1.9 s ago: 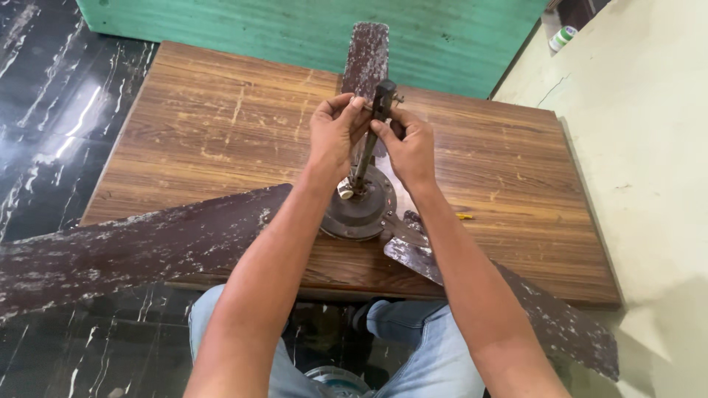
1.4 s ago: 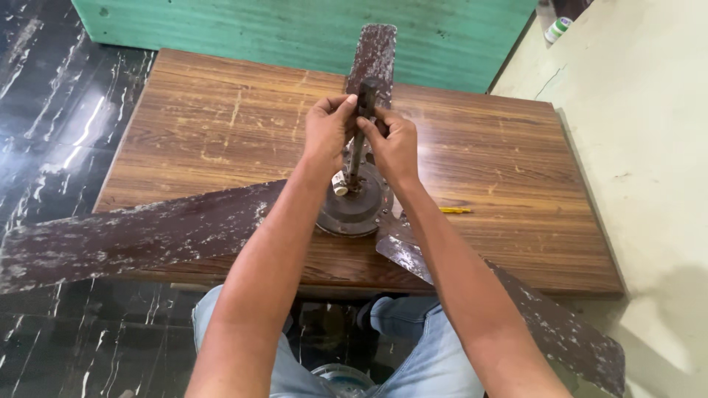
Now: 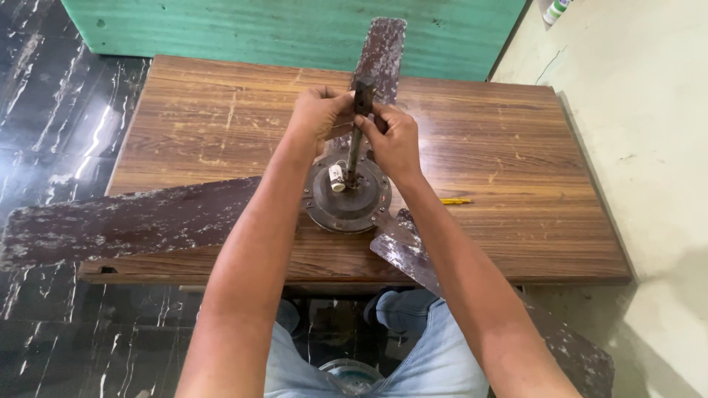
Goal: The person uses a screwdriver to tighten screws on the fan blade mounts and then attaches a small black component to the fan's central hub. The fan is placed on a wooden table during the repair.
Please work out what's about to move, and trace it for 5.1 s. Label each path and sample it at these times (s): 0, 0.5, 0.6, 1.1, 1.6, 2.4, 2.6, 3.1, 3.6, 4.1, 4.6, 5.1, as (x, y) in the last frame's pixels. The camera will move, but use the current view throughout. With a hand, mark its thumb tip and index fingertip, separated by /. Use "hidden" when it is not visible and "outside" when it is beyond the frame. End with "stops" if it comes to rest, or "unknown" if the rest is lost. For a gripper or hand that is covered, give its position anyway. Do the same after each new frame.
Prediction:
brown three-blade ceiling fan with downrod: (348, 192) (349, 187) (349, 186) (345, 180) (349, 176) (346, 168) (349, 161) (346, 148) stops
left hand: (350, 94)/(346, 100) (345, 95)/(351, 92) (340, 89)/(350, 90) (334, 85)/(343, 90) (327, 86)/(354, 108) (340, 85)/(361, 107) (352, 84)/(370, 107) (366, 98)/(364, 80) (370, 102)/(359, 78) stops
right hand: (358, 119)/(362, 107) (357, 113)/(360, 100) (357, 111)/(359, 98) (350, 108)/(346, 99) (346, 101)/(341, 95) (381, 105)/(371, 80) (385, 104)/(376, 86) (398, 90)/(397, 85) (387, 99)/(388, 87) (378, 103)/(381, 91) (376, 102)/(383, 93) (374, 96)/(380, 94)

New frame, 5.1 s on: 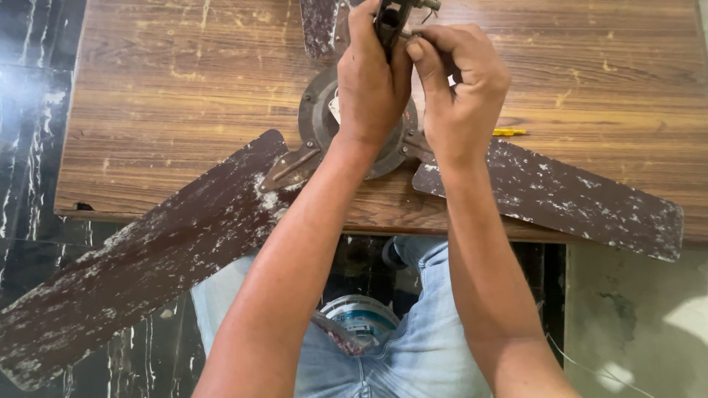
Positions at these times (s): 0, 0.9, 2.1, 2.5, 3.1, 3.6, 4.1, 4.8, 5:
brown three-blade ceiling fan with downrod: (357, 124) (353, 124) (348, 122) stops
left hand: (402, 34)/(380, 2) (400, 45)/(380, 3) (398, 45)/(381, 11) (398, 44)/(382, 11) (398, 46)/(379, 11) (398, 53)/(378, 9) (398, 43)/(379, 9) (398, 52)/(381, 12) (398, 53)/(381, 12)
right hand: (409, 43)/(420, 35) (396, 68)/(422, 36) (400, 68)/(411, 44) (397, 70)/(409, 35) (396, 70)/(422, 26) (397, 68)/(413, 28) (395, 70)/(426, 17) (393, 70)/(435, 8) (398, 75)/(418, 28)

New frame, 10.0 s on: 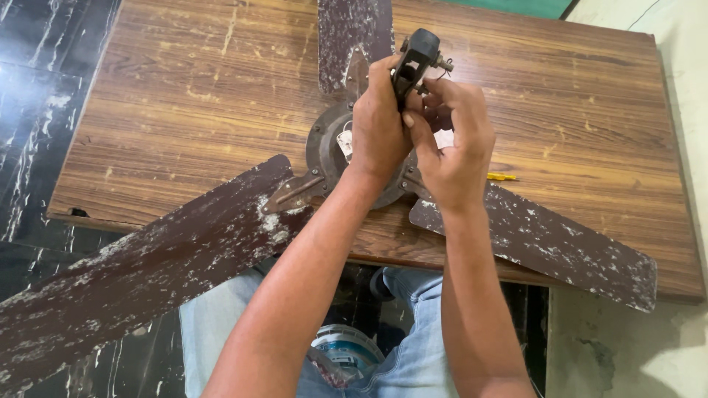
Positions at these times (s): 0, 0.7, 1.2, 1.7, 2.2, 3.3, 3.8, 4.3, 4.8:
right hand: (410, 112)/(431, 81) (409, 115)/(432, 79) (409, 111)/(441, 70) (408, 110)/(430, 78) (408, 112)/(434, 73) (408, 110)/(439, 68) (410, 111)/(428, 79) (410, 115)/(439, 74) (410, 113)/(430, 80)

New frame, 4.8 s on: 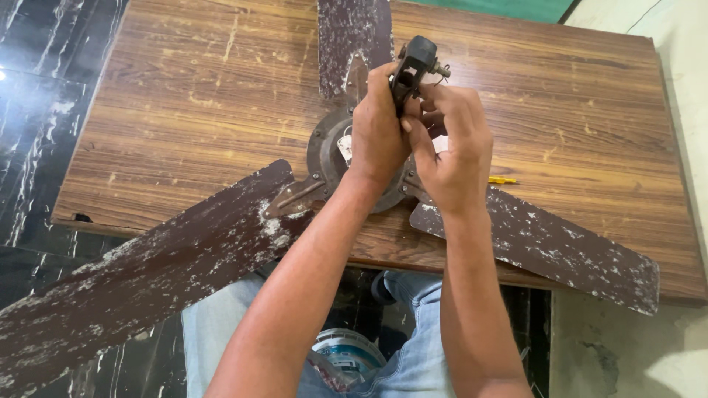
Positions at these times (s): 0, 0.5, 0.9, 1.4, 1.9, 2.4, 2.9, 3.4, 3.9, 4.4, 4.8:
left hand: (409, 93)/(398, 64) (409, 98)/(399, 66) (411, 93)/(399, 64) (410, 99)/(399, 67) (411, 93)/(400, 65) (417, 94)/(399, 69) (421, 94)/(399, 68) (412, 97)/(391, 59) (418, 94)/(395, 61) stops
right hand: (408, 115)/(427, 83) (408, 119)/(435, 77) (407, 115)/(429, 80) (406, 117)/(433, 80) (405, 114)/(425, 82) (424, 101)/(428, 88) (420, 99)/(428, 84) (419, 104)/(429, 92) (422, 100)/(428, 81) (418, 96)/(428, 95) (423, 102)/(432, 94)

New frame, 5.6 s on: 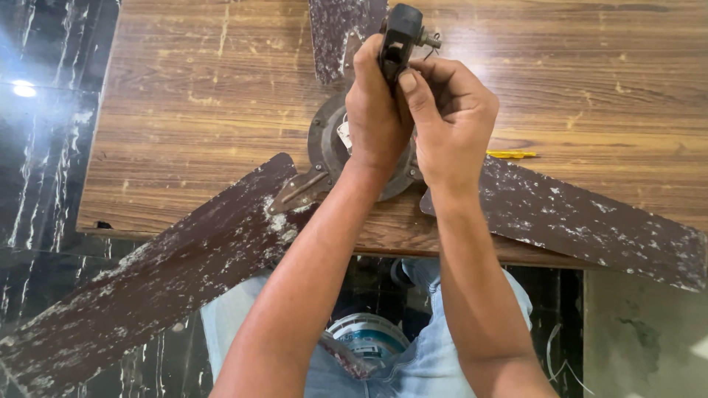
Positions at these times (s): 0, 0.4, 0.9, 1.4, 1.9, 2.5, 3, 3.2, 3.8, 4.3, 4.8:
left hand: (410, 65)/(382, 39) (416, 68)/(387, 43) (414, 72)/(388, 43) (407, 74)/(384, 46) (411, 74)/(386, 47) (416, 73)/(389, 50) (412, 73)/(388, 48) (412, 77)/(394, 48) (423, 74)/(397, 50) (416, 72)/(389, 48) (419, 73)/(391, 50)
right hand: (408, 76)/(409, 69) (402, 81)/(413, 66) (401, 90)/(416, 60) (407, 84)/(417, 65) (407, 80)/(416, 71) (409, 81)/(419, 69) (410, 82)/(417, 76) (417, 80)/(426, 70) (407, 93)/(420, 67) (409, 85)/(418, 68) (405, 82)/(416, 70)

